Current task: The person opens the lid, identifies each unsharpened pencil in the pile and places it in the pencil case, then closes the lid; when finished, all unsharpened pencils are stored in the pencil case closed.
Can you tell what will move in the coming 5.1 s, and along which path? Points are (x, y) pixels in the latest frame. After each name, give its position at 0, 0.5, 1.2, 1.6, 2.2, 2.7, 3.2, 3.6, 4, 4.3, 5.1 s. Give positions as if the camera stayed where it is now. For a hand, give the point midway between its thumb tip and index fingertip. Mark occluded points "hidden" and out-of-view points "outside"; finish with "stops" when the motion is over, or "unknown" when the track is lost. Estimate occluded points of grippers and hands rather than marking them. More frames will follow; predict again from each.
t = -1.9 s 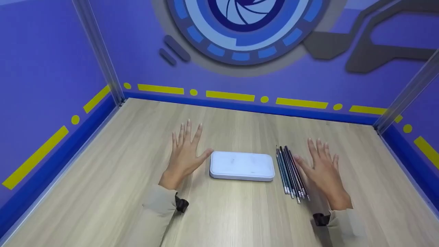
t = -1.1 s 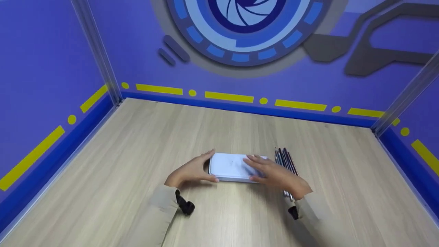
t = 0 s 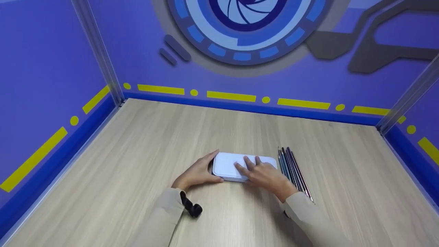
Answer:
white hinged pencil case: (244, 167) (244, 167) (245, 167) (246, 164) (246, 161) (246, 158) stops
right hand: (244, 176) (246, 174) (259, 159) (269, 151) (274, 146) (275, 139) (276, 134) (271, 139) (271, 139) (273, 137) (283, 147)

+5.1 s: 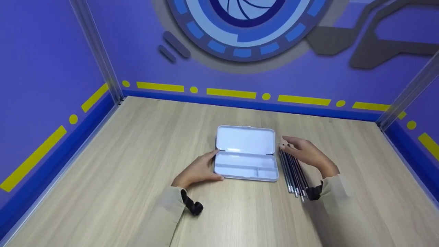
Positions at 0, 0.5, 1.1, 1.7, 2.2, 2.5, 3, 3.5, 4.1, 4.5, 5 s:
red pencil: (298, 171) (298, 171) (303, 173) (304, 172) (306, 169) (306, 168) (303, 161) (296, 152) (280, 147) (269, 148) (256, 149)
right hand: (284, 144) (299, 158) (303, 170) (305, 171) (305, 170) (305, 169) (304, 161) (297, 153) (281, 150) (270, 150) (258, 153)

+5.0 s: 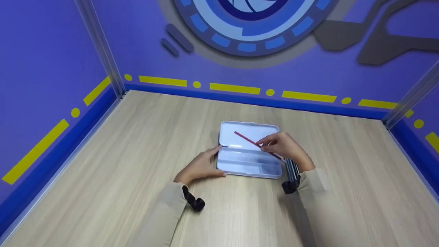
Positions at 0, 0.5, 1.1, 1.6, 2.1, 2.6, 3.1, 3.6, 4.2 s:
red pencil: (259, 146) (252, 149) (249, 152) (249, 156) stops
right hand: (261, 150) (255, 152) (252, 155) (252, 154) (258, 154) (279, 153) (295, 155) (301, 162) (306, 168)

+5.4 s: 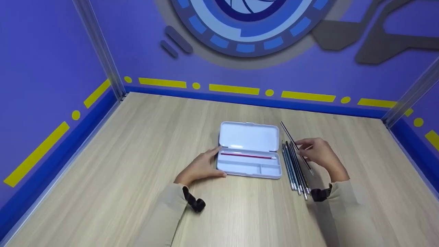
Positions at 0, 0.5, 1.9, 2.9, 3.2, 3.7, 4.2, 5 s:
dark red and black pencil: (296, 148) (281, 142) (248, 158) stops
right hand: (299, 151) (283, 145) (255, 153) (286, 152) (295, 154) (301, 165) (305, 169) (305, 165)

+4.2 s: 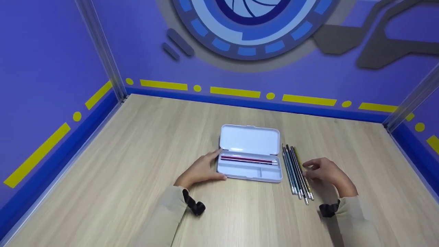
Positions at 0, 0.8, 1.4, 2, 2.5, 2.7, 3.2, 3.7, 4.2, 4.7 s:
yellow pencil: (304, 172) (305, 169) (298, 155) (277, 147) (259, 153) (256, 154) (249, 158) (249, 164) stops
right hand: (305, 173) (306, 169) (300, 157) (281, 151) (263, 156) (259, 158) (255, 162) (259, 160) (276, 157) (292, 160)

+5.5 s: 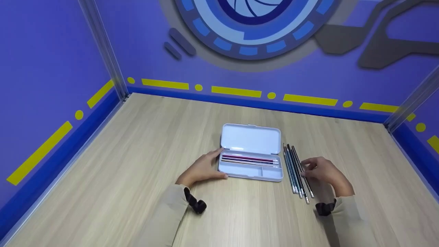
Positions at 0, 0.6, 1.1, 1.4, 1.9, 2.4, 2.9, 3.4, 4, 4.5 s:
black pencil: (303, 171) (305, 170) (304, 165) (301, 161) (288, 147) (272, 145) (258, 148) (251, 157) (249, 162) (249, 162)
right hand: (304, 171) (305, 171) (305, 168) (301, 163) (293, 152) (275, 148) (261, 152) (258, 157) (261, 158) (278, 155)

